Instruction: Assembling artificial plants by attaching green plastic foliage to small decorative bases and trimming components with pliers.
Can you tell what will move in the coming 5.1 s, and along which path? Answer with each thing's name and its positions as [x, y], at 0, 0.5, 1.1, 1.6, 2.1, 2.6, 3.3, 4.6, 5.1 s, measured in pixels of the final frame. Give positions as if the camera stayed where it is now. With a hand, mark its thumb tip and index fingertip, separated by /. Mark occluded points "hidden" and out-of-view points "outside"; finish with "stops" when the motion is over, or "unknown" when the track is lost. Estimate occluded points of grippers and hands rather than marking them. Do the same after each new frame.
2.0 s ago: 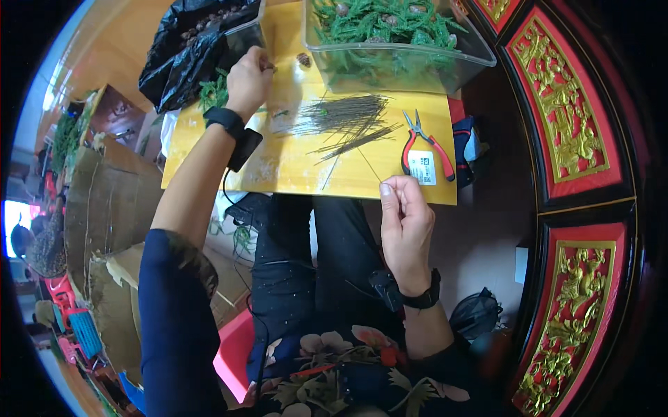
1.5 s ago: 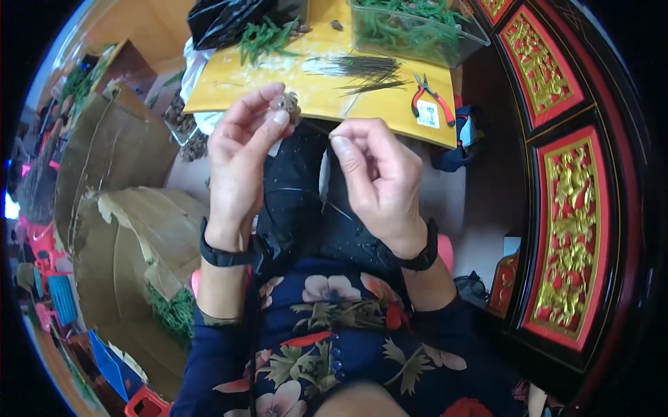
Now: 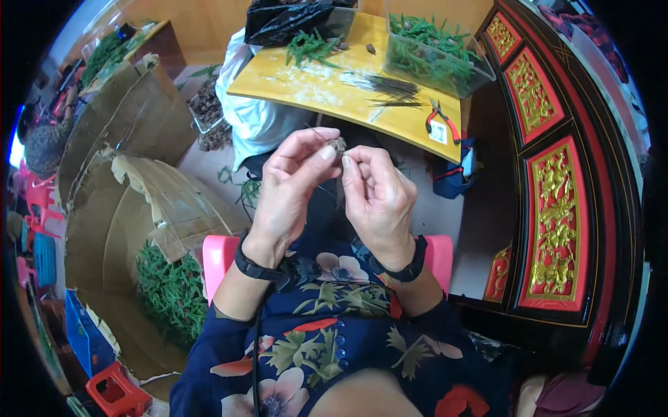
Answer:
small brown pine cone: [336, 148] [326, 149] [323, 141] [321, 141] [319, 138] [324, 144] [321, 150] [306, 140] [308, 142]
thin dark wire: [326, 140] [333, 155] [339, 151] [340, 149] [336, 149] [338, 150] [336, 154] [329, 153] [329, 153]
left hand: [328, 152]/[330, 132] [307, 141]/[317, 129] [317, 147]/[319, 119] [313, 145]/[318, 120] [316, 150]/[310, 121] [323, 152]/[318, 125] [303, 137]/[318, 124] [319, 155]/[304, 122] [321, 159]/[306, 126]

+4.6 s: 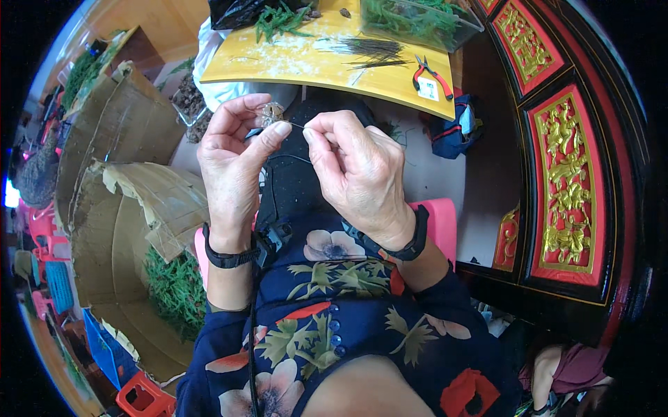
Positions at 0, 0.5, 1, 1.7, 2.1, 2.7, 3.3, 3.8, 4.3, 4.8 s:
small brown pine cone: [270, 115] [274, 117] [284, 121] [282, 127] [289, 133] [301, 137] [308, 136] [309, 136] [307, 142] [299, 142]
thin dark wire: [295, 125] [296, 125] [300, 121] [300, 124] [306, 129] [315, 131] [317, 130] [323, 129] [321, 133] [320, 124]
left hand: [286, 128]/[266, 96] [290, 133]/[270, 101] [293, 136]/[278, 105] [257, 114]/[282, 106] [267, 124]/[290, 115] [281, 125]/[300, 116] [289, 125]/[308, 118] [289, 121]/[311, 118] [290, 122]/[310, 123] [290, 122]/[301, 125]
right hand: [315, 136]/[317, 133] [315, 135]/[316, 131] [320, 135]/[322, 128] [322, 130]/[322, 126] [331, 126]/[329, 123] [335, 125]/[332, 121] [335, 126]/[332, 120] [346, 123]/[341, 121] [346, 127]/[340, 126] [343, 117]/[339, 113]

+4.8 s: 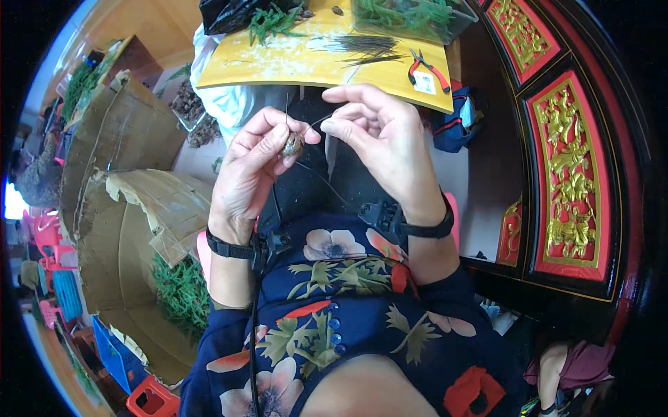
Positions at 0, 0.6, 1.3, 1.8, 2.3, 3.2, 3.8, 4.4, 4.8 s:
small brown pine cone: [292, 144] [290, 145] [307, 137] [304, 137] [306, 122] [289, 127] [332, 109] [344, 127] [346, 131]
thin dark wire: [312, 124] [300, 110] [319, 118] [309, 129] [314, 111] [334, 97] [344, 91] [356, 112] [358, 115]
green plastic foliage sprig: [271, 23] [271, 23] [271, 23] [271, 23] [271, 23] [271, 23] [271, 23] [272, 20] [268, 9]
left hand: [282, 124]/[293, 127] [283, 130]/[285, 113] [304, 134]/[324, 140] [296, 127]/[313, 142] [304, 124]/[301, 118] [302, 130]/[310, 132] [337, 109]/[328, 99] [289, 37]/[279, 34] [250, 8]/[258, 10]
right hand: [335, 116]/[331, 112] [314, 128]/[308, 120] [332, 121]/[326, 110] [330, 125]/[315, 116] [323, 116]/[320, 105] [312, 119]/[312, 110] [345, 97]/[338, 102] [357, 118]/[354, 121] [356, 120]/[355, 123]

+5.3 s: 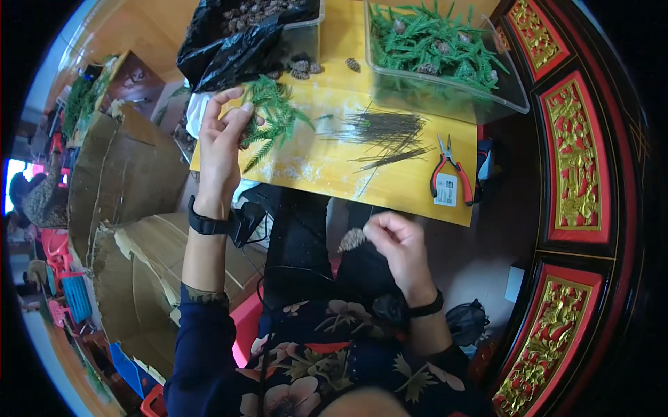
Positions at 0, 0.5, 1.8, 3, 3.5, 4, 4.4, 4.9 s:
small brown pine cone: [352, 240] [290, 167] [295, 180] [301, 192] [315, 200] [319, 201] [308, 205] [313, 199]
green plastic foliage sprig: [270, 122] [261, 151] [281, 159] [286, 171] [287, 171] [288, 163] [285, 176] [295, 174]
left hand: [246, 106]/[244, 93] [243, 133]/[256, 125] [268, 155]/[266, 139] [274, 156]/[279, 158] [265, 153]/[274, 151] [261, 157]/[271, 152] [258, 168]/[269, 157] [282, 174]/[284, 166]
right hand: [365, 230]/[365, 231] [300, 161]/[300, 157] [307, 164]/[303, 160] [309, 167]/[315, 168] [323, 178]/[327, 179] [327, 181]/[331, 181] [308, 181]/[314, 180] [316, 172]/[320, 174]

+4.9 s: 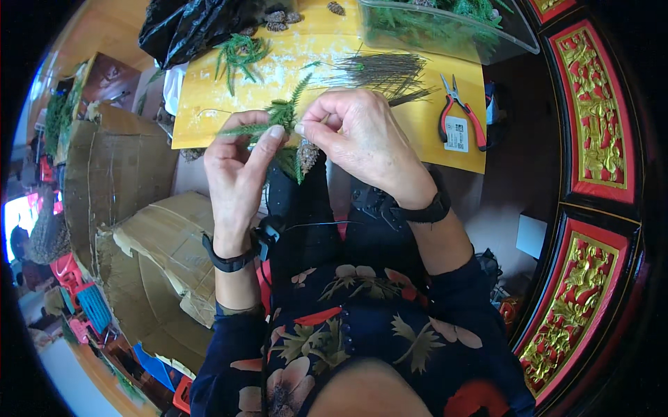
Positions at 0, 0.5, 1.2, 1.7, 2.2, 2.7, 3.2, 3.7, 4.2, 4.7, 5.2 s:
small brown pine cone: [307, 155] [304, 160] [305, 156] [307, 156] [325, 161] [326, 162] [326, 163] [309, 161] [305, 159] [305, 161] [306, 170]
green plastic foliage sprig: [282, 129] [280, 124] [289, 131] [296, 135] [310, 148] [308, 150] [307, 158] stops
left hand: [267, 132]/[269, 124] [264, 120]/[271, 125] [274, 131]/[288, 125] [273, 131]/[285, 122] [295, 139]/[302, 135] [308, 143]/[314, 136] [310, 151]/[311, 148] [288, 143]/[294, 137] [279, 134]/[291, 125] [279, 131]/[292, 122] [294, 142]/[302, 131]
right hand: [307, 124]/[312, 126] [306, 129]/[316, 130] [310, 125]/[317, 121] [315, 127]/[322, 100] [323, 127]/[333, 120] [329, 133]/[336, 140] [308, 119]/[308, 115] [315, 132]/[311, 128] [313, 179]/[313, 131] [318, 168]/[310, 143] [327, 169]/[311, 150]

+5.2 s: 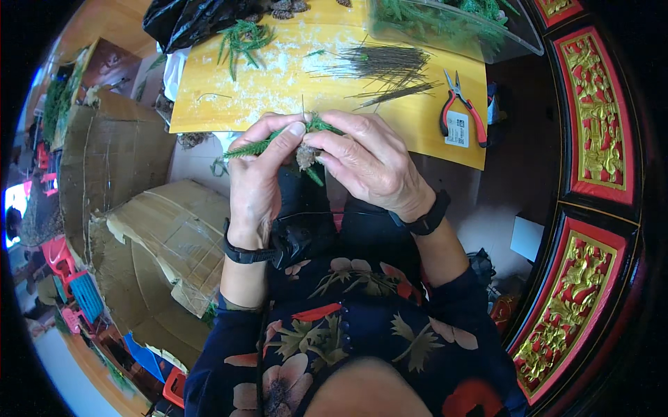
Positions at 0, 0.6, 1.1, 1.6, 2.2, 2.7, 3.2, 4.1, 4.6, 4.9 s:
small brown pine cone: [306, 155] [313, 156] [314, 152] [324, 152] [328, 154] [331, 156] [328, 162] [319, 148] [314, 159] [298, 179]
thin dark wire: [304, 106] [308, 111] [310, 107] [321, 117] [331, 116] [335, 112] hidden hidden [323, 117] [317, 132]
green plastic foliage sprig: [304, 141] [315, 145] [318, 147] [313, 141] [314, 136] [326, 149] [330, 157] [324, 142] [332, 156] [328, 178]
red-handled pliers: [457, 99] [457, 99] [457, 99] [457, 99] [457, 99] [457, 99] [457, 99] [458, 101] [421, 102] [378, 132]
left hand: [296, 126]/[303, 116] [300, 125]/[310, 117] [300, 123]/[311, 116] [314, 131]/[317, 120] [326, 132]/[320, 118] [330, 132]/[331, 128] [327, 134]/[332, 129] [316, 119]/[320, 116] [314, 125]/[324, 123] [306, 139]/[315, 149]
right hand: [328, 155]/[313, 134] [328, 125]/[324, 101] [336, 127]/[330, 119] [333, 123]/[332, 119] [343, 118]/[340, 115] [341, 118]/[338, 116] [350, 120]/[342, 117] [449, 117]/[468, 100] [428, 116]/[421, 96] [389, 143]/[365, 117]

